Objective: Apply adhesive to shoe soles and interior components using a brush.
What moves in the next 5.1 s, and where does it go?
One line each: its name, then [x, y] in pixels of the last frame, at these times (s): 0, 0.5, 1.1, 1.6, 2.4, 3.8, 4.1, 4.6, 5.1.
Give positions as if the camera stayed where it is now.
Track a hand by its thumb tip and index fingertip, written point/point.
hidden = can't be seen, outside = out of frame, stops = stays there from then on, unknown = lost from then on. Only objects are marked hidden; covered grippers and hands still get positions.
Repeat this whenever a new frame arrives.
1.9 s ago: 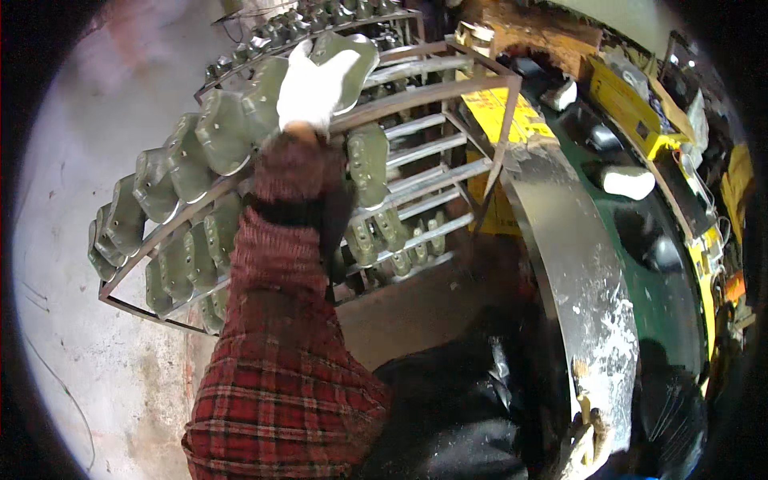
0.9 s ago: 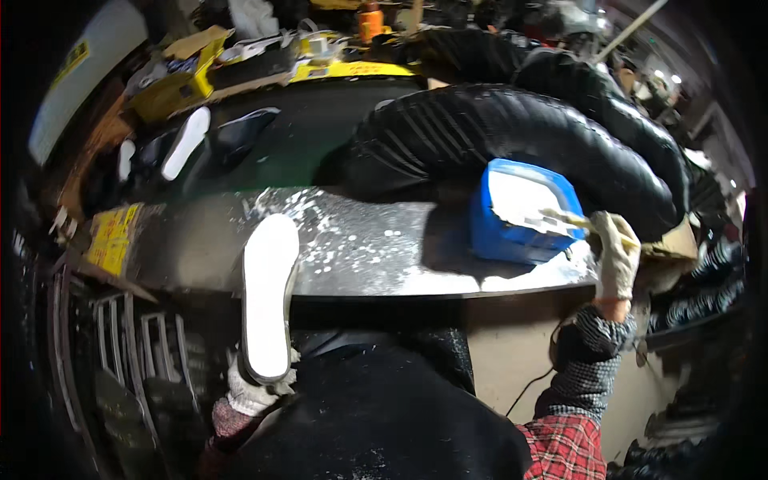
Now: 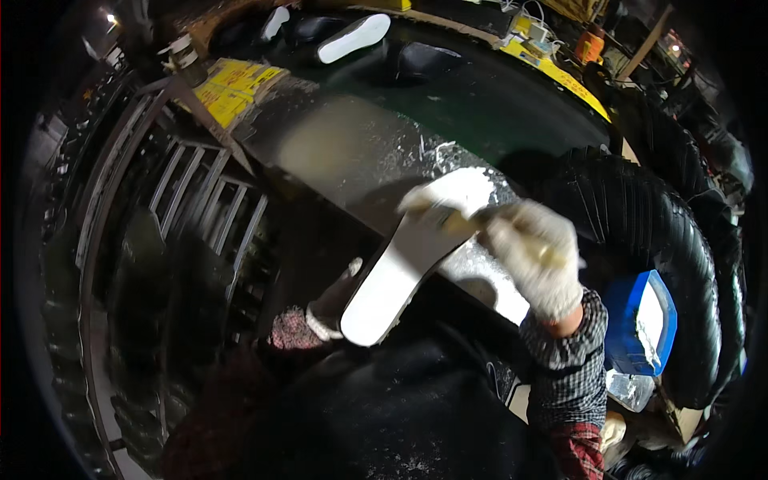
wooden-handled glue brush: [470, 224] [484, 317] [473, 274] [563, 315] [673, 361] [442, 330] [518, 313] [521, 283] [490, 286]
green shoe last with white sole: [414, 254] [418, 246] [388, 252] [391, 43] stops
black shoe upper: hidden hidden hidden hidden [370, 195] [440, 179] [438, 207] [426, 141] [436, 65]
left hand: [348, 254]/[399, 274] [359, 239]/[407, 256] [328, 253]/[383, 272] [442, 131]/[449, 142] [308, 194]/[338, 168] [410, 190]/[407, 216] [413, 213]/[427, 190] [408, 202]/[399, 194] [162, 188]/[156, 169]
right hand: [501, 231]/[495, 228] [506, 332]/[500, 311] [482, 307]/[476, 285] [556, 347]/[573, 332] [681, 371]/[678, 370] [499, 325]/[494, 296] [573, 311]/[566, 299] [536, 307]/[535, 295] [522, 305]/[515, 291]

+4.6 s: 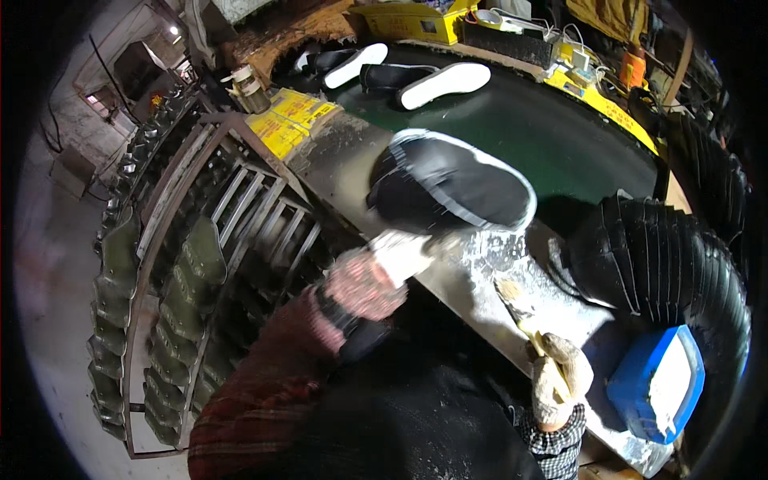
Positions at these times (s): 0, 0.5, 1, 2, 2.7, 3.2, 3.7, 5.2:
wooden-handled glue brush: [530, 330] [499, 330] [503, 342] [523, 345] [453, 331] [507, 309] [519, 313] [639, 403]
green shoe last with white sole: [120, 250] [120, 250] [126, 225] [426, 299] [432, 286] [426, 281] [489, 149] [433, 88]
black shoe upper: [450, 186] [450, 110] stops
left hand: [433, 242]/[427, 234] [216, 214]/[212, 198] [121, 221]/[126, 207] [373, 291]/[415, 323] [386, 279]/[422, 290] [378, 276]/[414, 292] [457, 172]/[478, 189] [400, 299]/[426, 294]
right hand: [542, 355]/[544, 343] [527, 352]/[524, 337] [534, 359]/[535, 347] [558, 358]/[565, 342] [478, 319]/[481, 322] [524, 320]/[523, 304] [516, 355]/[520, 335] [652, 437]/[654, 423]

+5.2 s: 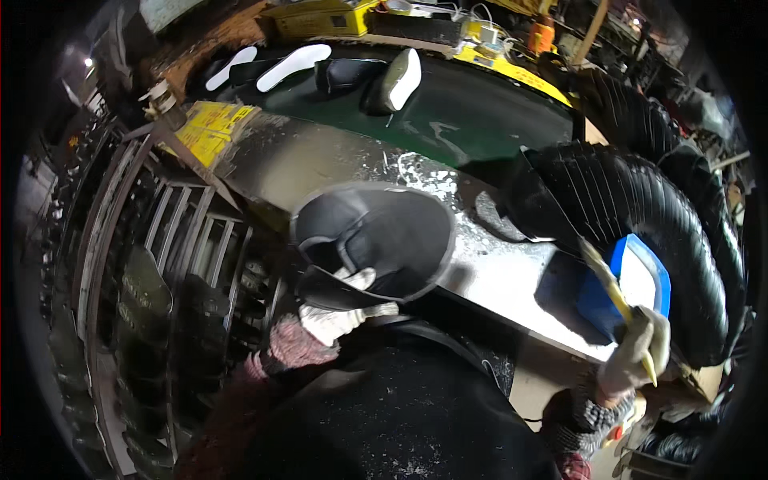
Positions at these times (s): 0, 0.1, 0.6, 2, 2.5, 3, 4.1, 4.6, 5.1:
wooden-handled glue brush: [617, 300] [508, 205] [453, 157] [502, 284] [430, 270] [668, 250] [445, 247] [429, 242] [409, 306]
green shoe last with white sole: hidden hidden hidden [57, 343] [65, 362] [185, 201] [371, 274] [392, 262] [392, 262]
black shoe upper: [372, 241] [381, 240] [378, 223] [387, 87] stops
left hand: [353, 276]/[376, 267] [376, 257]/[385, 248] [382, 258]/[385, 244] [409, 132]/[401, 120] unknown
right hand: [645, 322]/[640, 312] [532, 244]/[537, 224] [475, 170]/[474, 162] [521, 292]/[516, 284] [463, 258]/[456, 268] [673, 285]/[666, 274] [478, 232]/[468, 231] [436, 241]/[432, 240] [458, 294]/[451, 290]

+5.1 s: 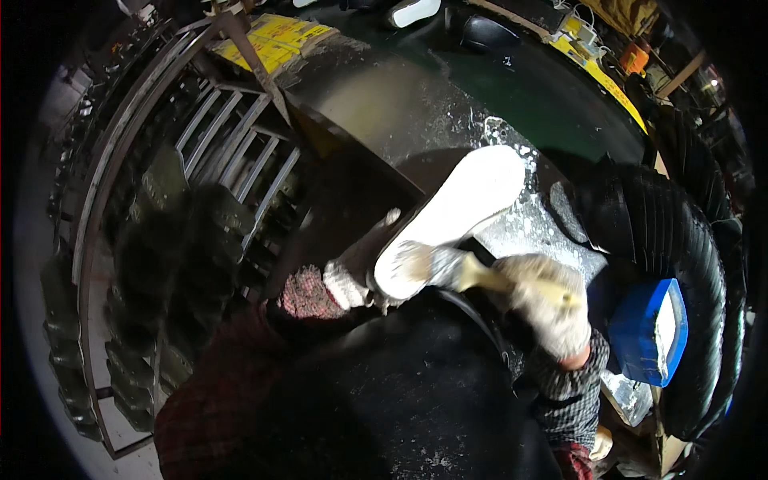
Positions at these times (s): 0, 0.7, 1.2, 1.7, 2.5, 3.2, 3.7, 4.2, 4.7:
wooden-handled glue brush: [482, 276] [538, 238] [678, 362] [667, 376] [535, 123] [638, 271] [568, 283] [588, 279] [474, 256]
green shoe last with white sole: [450, 221] [471, 119] [453, 22] stops
black shoe upper: hidden hidden [586, 196] [428, 200] [498, 170] [533, 170] [524, 160] [517, 64] [517, 64]
left hand: [390, 206]/[435, 237] [419, 106]/[446, 128] [530, 135]/[541, 157] [401, 231]/[419, 202] [497, 200]/[504, 198] [516, 187]/[527, 159] [488, 157]/[494, 123] [499, 111]/[497, 98] [43, 307]/[37, 310]
right hand: [539, 282]/[529, 274] [532, 288]/[543, 263] [660, 385]/[673, 376] [673, 382]/[672, 379] [550, 165]/[550, 144] [639, 284]/[641, 277] [598, 293]/[587, 287] [615, 286]/[597, 280] [518, 257]/[506, 248]

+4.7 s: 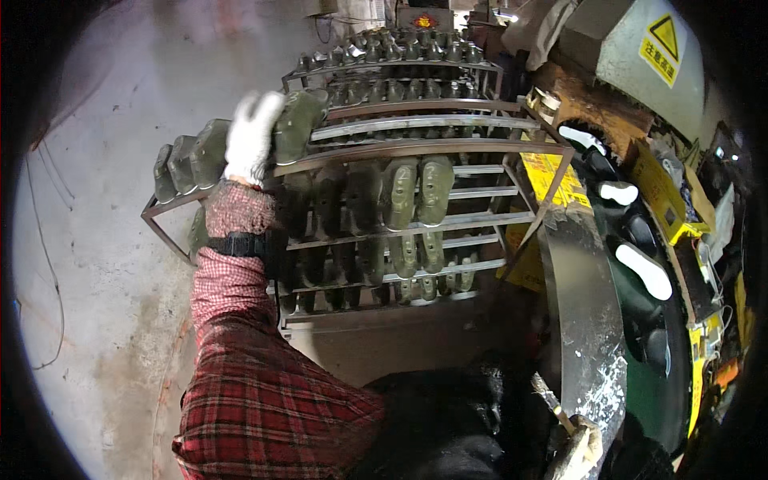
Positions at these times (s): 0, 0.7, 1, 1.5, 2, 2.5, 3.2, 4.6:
wooden-handled glue brush: [560, 415] hidden hidden [608, 441] [573, 441] [594, 437] [607, 452] [632, 441]
green shoe last with white sole: [295, 125] [589, 333] [569, 391] [534, 392] [553, 389] [552, 382] [650, 279] [650, 279]
left hand: [289, 109]/[268, 97] [565, 290]/[577, 323] [561, 354]/[558, 390] [516, 361]/[518, 397] [549, 363]/[556, 389] [548, 347]/[554, 382] [628, 353]/[623, 361] [570, 383]/[585, 380]

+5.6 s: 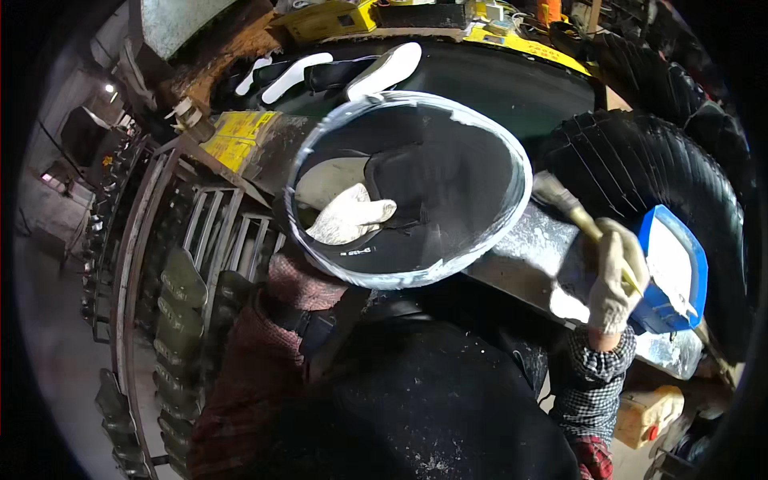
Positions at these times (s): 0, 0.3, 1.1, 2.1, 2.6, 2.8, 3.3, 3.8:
wooden-handled glue brush: [584, 222] [554, 245] [430, 253] [702, 299] [497, 187] [448, 273] [429, 239] [455, 273]
green shoe last with white sole: [110, 394] [110, 394] [110, 407] [429, 236] [397, 256] [401, 254] [399, 251] [392, 255]
black shoe upper: [408, 190] [418, 130] [392, 73] stops
left hand: [394, 204]/[417, 177] [410, 190]/[419, 181] [96, 413]/[97, 407] [354, 249]/[404, 257] [356, 267]/[399, 285] [351, 266]/[395, 282] [362, 247]/[399, 256] [358, 254]/[391, 269]
right hand: [610, 234]/[602, 224] [573, 259]/[569, 250] [458, 255]/[447, 242] [719, 297]/[711, 300] [511, 182]/[504, 181] [483, 267]/[480, 261] [442, 259]/[439, 258] [498, 264]/[490, 263]

